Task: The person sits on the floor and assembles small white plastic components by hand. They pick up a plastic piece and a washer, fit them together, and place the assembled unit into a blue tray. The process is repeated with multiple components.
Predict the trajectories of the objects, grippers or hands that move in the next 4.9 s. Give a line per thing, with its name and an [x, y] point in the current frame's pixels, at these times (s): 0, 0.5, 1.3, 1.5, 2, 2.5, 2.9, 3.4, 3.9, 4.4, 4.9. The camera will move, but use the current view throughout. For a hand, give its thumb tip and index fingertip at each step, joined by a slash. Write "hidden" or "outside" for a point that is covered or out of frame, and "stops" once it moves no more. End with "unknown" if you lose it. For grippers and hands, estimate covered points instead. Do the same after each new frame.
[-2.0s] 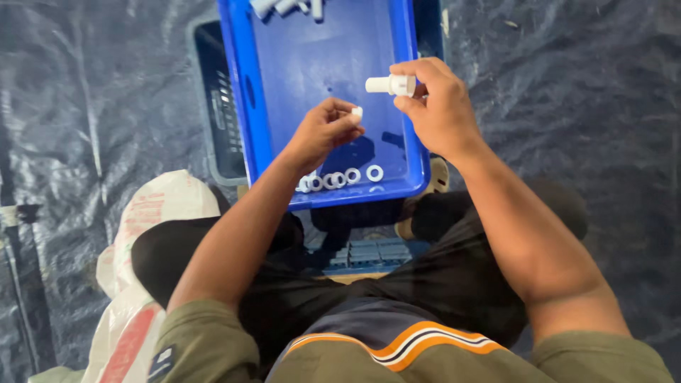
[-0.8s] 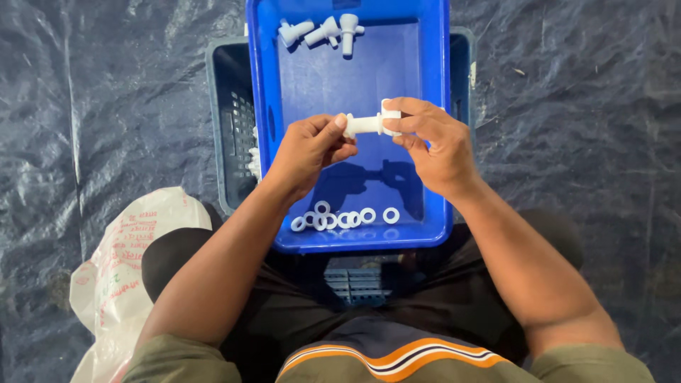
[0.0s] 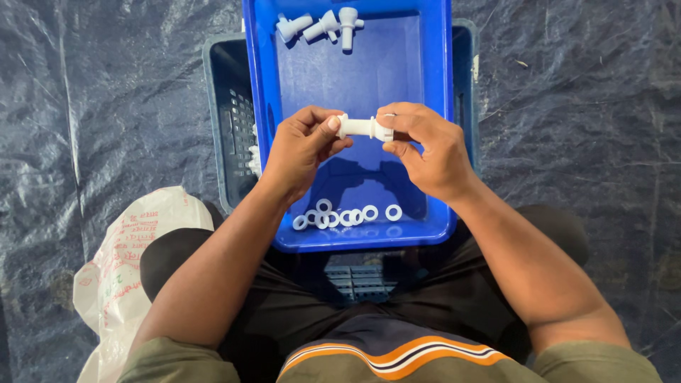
white plastic tap body: [368, 128] [366, 128] [371, 129] [371, 131] [375, 135] [376, 137] [379, 139] [368, 142] [365, 132] [370, 132] [365, 139]
small white plastic nut: [342, 126] [341, 129] [344, 126] [343, 128] [348, 133] [351, 134] [355, 137] [342, 144] [338, 132] stops
left hand: [334, 117]/[341, 120] [332, 110]/[338, 127] [341, 123]/[343, 115] [339, 122]/[343, 117] [349, 145]/[348, 127] [354, 151]/[355, 124] [357, 153]/[359, 133] [366, 152]/[358, 134] [345, 130]/[349, 124] [338, 128]/[345, 119] [341, 143]/[347, 122]
right hand: [385, 142]/[383, 118] [385, 137]/[377, 131] [386, 143]/[383, 115] [384, 145]/[382, 121] [398, 126]/[383, 123] [403, 115]/[391, 131] [402, 113]/[386, 143] [394, 119]/[377, 146] [377, 148]/[385, 124] [381, 148]/[387, 128] [383, 139]/[384, 134]

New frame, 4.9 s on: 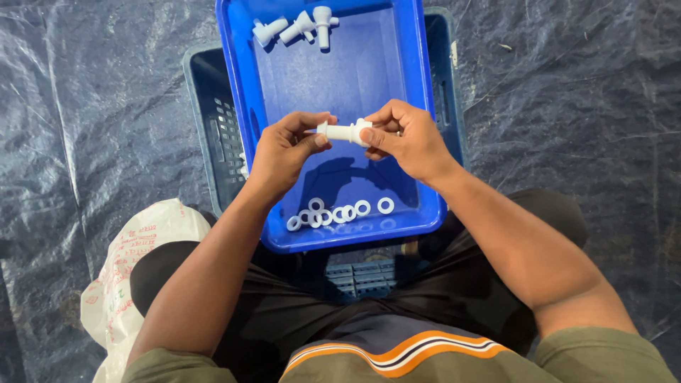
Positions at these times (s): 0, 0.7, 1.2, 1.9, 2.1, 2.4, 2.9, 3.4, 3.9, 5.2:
left hand: [325, 139]/[329, 118] [319, 127]/[324, 119] [328, 146]/[329, 116] [310, 117]/[312, 114] [326, 142]/[321, 127] [322, 128]/[320, 127] [324, 127]/[325, 131] [325, 128]/[324, 126] [330, 136]/[321, 126] [329, 147]/[327, 130]
right hand: [365, 132]/[367, 126] [363, 140]/[366, 120] [374, 114]/[365, 127] [362, 129]/[364, 122] [368, 125]/[367, 120] [362, 129]/[362, 122] [362, 133]/[364, 121] [363, 138]/[365, 122] [363, 139]/[365, 124] [362, 145]/[366, 129]

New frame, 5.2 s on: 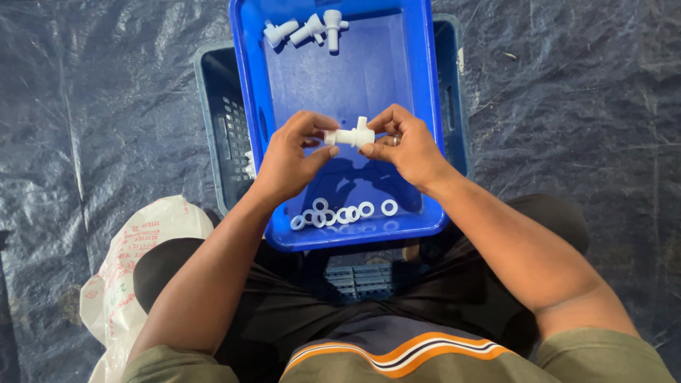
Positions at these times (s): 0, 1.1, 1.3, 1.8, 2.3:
left hand: [334, 148]/[332, 131] [340, 149]/[336, 126] [334, 133]/[331, 129] [341, 152]/[336, 133] [338, 139]/[337, 136]

